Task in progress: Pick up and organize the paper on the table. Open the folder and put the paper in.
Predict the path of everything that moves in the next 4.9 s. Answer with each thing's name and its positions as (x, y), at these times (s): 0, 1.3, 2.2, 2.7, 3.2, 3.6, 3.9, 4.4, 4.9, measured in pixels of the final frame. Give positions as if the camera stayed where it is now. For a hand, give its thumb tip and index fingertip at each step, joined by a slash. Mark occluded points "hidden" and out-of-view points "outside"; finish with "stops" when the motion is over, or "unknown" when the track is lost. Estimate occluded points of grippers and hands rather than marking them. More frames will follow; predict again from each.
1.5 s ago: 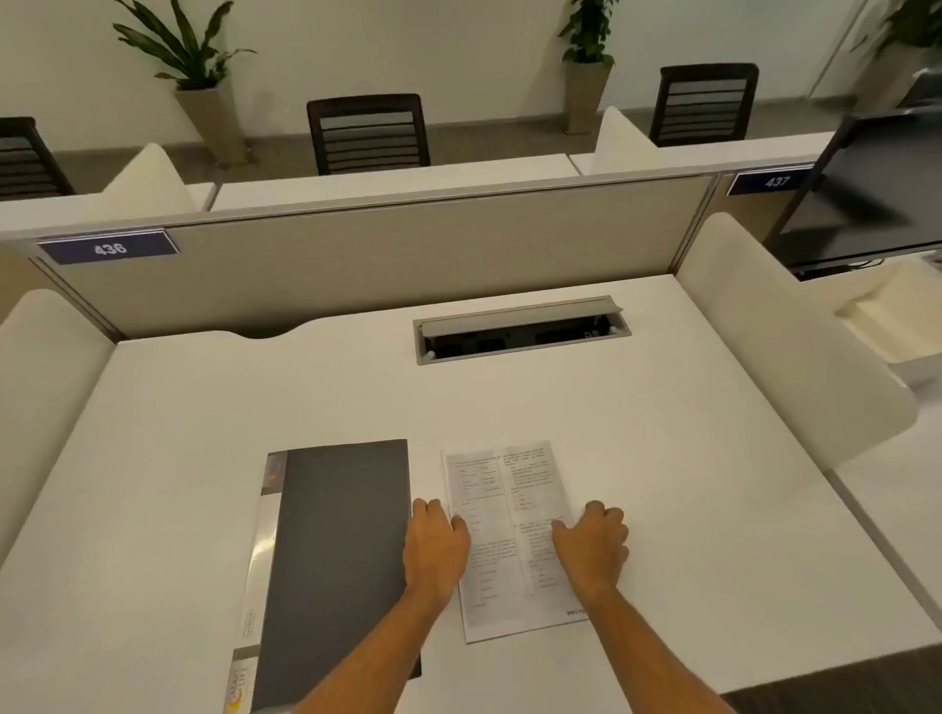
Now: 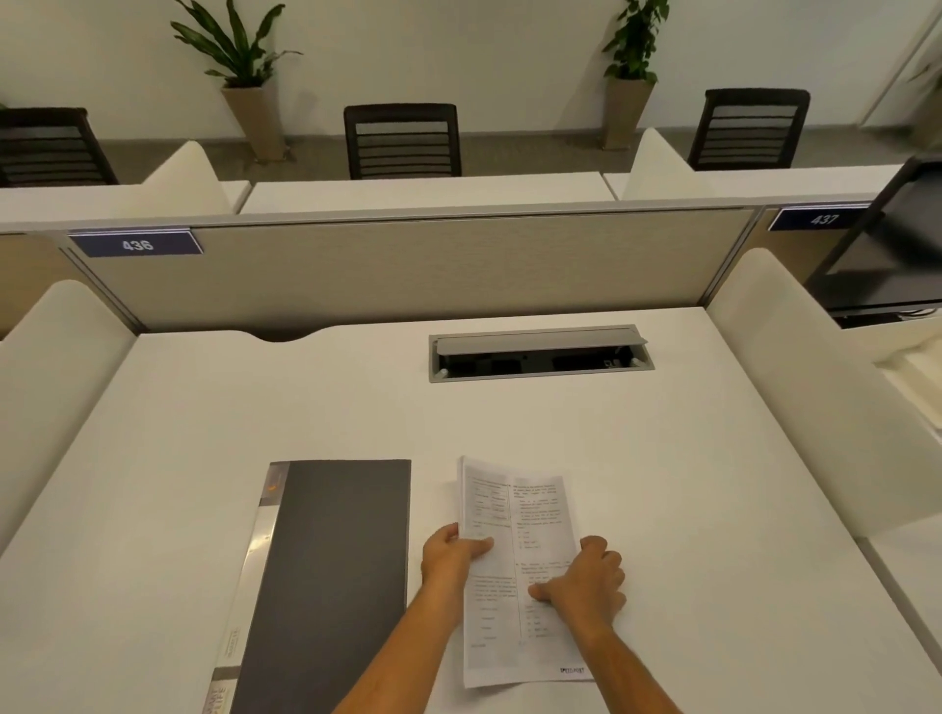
stack of printed white paper: (520, 571) (510, 536) (467, 545) (483, 548) (452, 566) (351, 591) (346, 590) stops
dark gray clip folder: (321, 586) (321, 586) (321, 586) (321, 586) (250, 602) (222, 600) (217, 600) (225, 598) (225, 598)
left hand: (490, 550)/(476, 534) (463, 544)/(464, 517) (390, 608)/(378, 571) outside/(289, 698) outside outside outside (235, 608)/(244, 567) (242, 605)/(252, 562)
right hand: (527, 586)/(583, 553) (512, 554)/(507, 545) (507, 554)/(505, 538) (515, 575)/(516, 557) (470, 591)/(480, 563) (380, 602)/(384, 583) (374, 597)/(379, 578) stops

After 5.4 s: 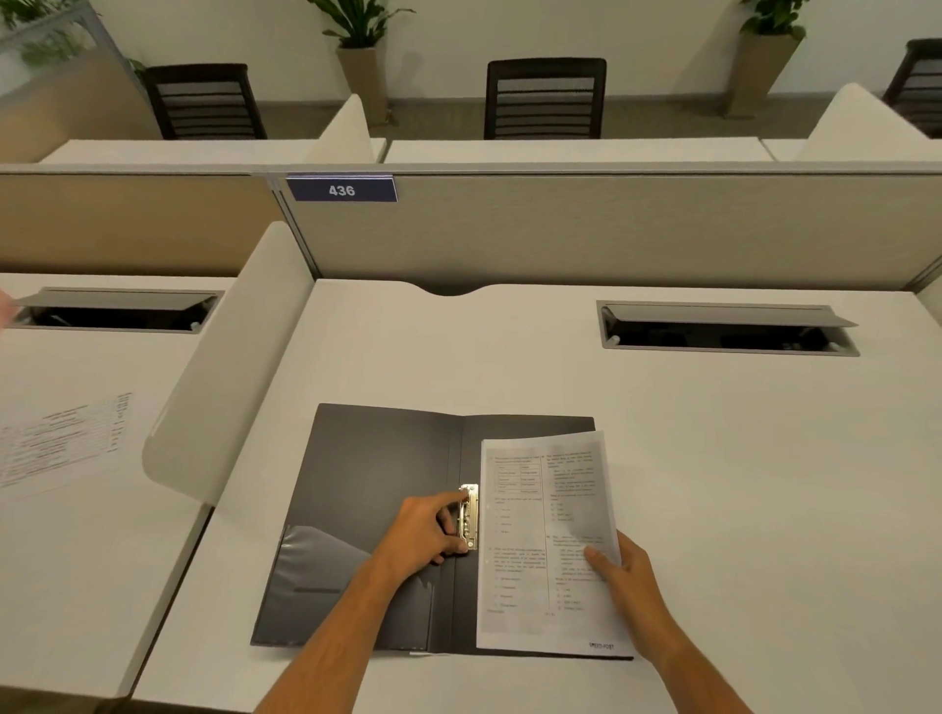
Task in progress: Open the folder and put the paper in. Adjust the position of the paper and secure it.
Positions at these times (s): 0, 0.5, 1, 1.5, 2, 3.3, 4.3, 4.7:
stack of printed white paper: (548, 542) (547, 541) (547, 538) (539, 528) (529, 531) stops
left hand: (461, 550)/(462, 494) (460, 494)/(463, 501) (446, 475)/(444, 467) (467, 582)/(446, 547) (509, 617)/(467, 547) (507, 627)/(477, 553) (519, 642)/(502, 608) (515, 680)/(497, 639)
right hand: (586, 547)/(581, 529) (586, 547)/(582, 531) (586, 545)/(581, 528) (576, 535)/(576, 516) (555, 537)/(577, 516) (597, 509)/(593, 516) (574, 465)/(593, 448) (572, 450)/(581, 446)

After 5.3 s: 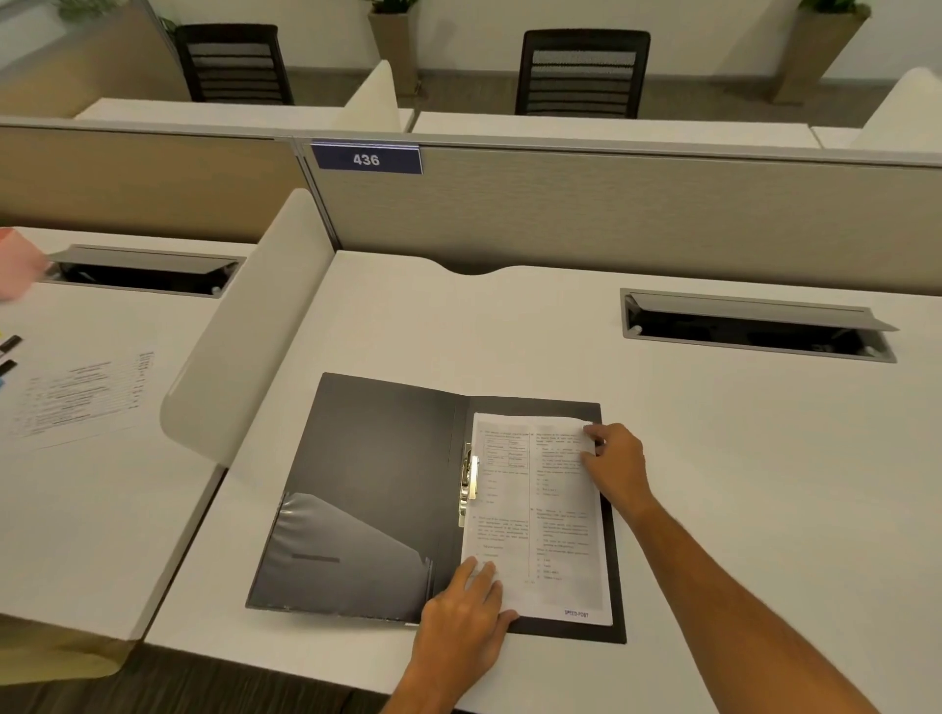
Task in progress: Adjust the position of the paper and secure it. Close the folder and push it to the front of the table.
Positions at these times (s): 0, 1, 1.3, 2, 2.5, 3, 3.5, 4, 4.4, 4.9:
dark gray clip folder: (446, 506) (446, 506) (446, 506) (446, 506) (446, 506) (446, 506) (446, 506) (446, 506) (441, 507) (505, 521)
left hand: (505, 656)/(489, 616) (488, 540)/(482, 528) (463, 447)/(467, 430) (460, 506)/(456, 497) (466, 555)/(464, 529) (475, 571)/(469, 539) (473, 581)/(463, 545) (322, 526)/(284, 499) (284, 493)/(286, 485) (472, 506)/(466, 478)
right hand: (584, 453)/(591, 430) (519, 564)/(516, 470) (517, 561)/(515, 468) (514, 557)/(516, 467) (513, 556)/(517, 467) (513, 556)/(517, 466) (513, 557)/(516, 467) (511, 554)/(516, 465) (512, 559)/(529, 473) (576, 514)/(573, 515)

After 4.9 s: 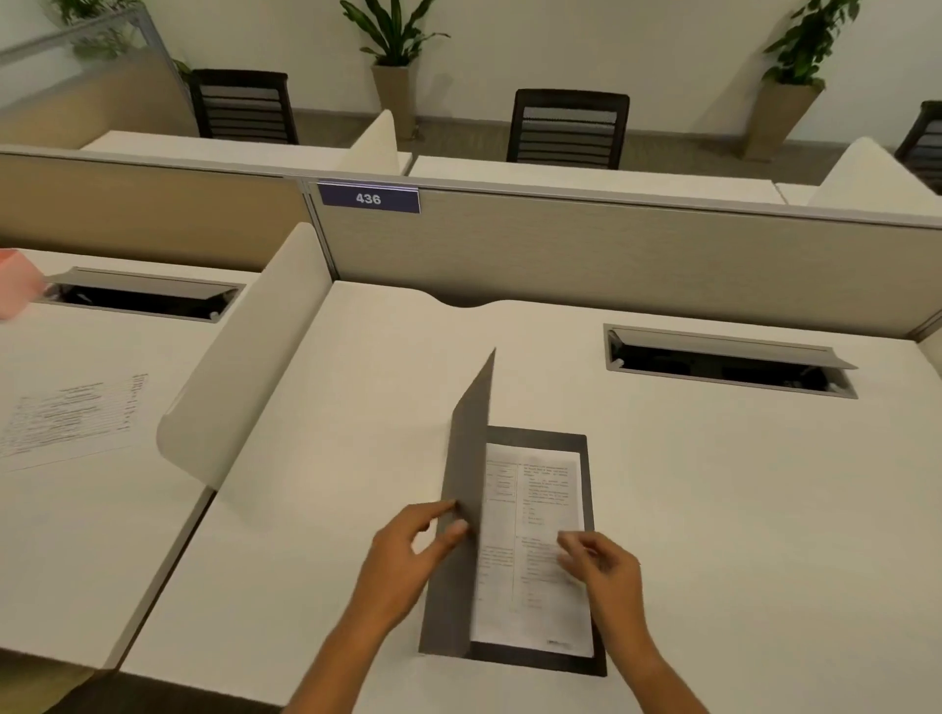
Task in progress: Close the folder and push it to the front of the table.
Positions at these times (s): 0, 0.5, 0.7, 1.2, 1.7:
dark gray clip folder: (493, 542) (523, 544) (523, 537) (534, 454) (537, 396)
left hand: (462, 524)/(456, 499) (514, 615)/(481, 528) (514, 608)/(485, 524) (521, 508)/(497, 442) (527, 438)/(505, 384)
right hand: (561, 537)/(558, 538) (550, 601)/(573, 544) (534, 640)/(545, 552) (546, 541)/(554, 465) (550, 465)/(557, 403)

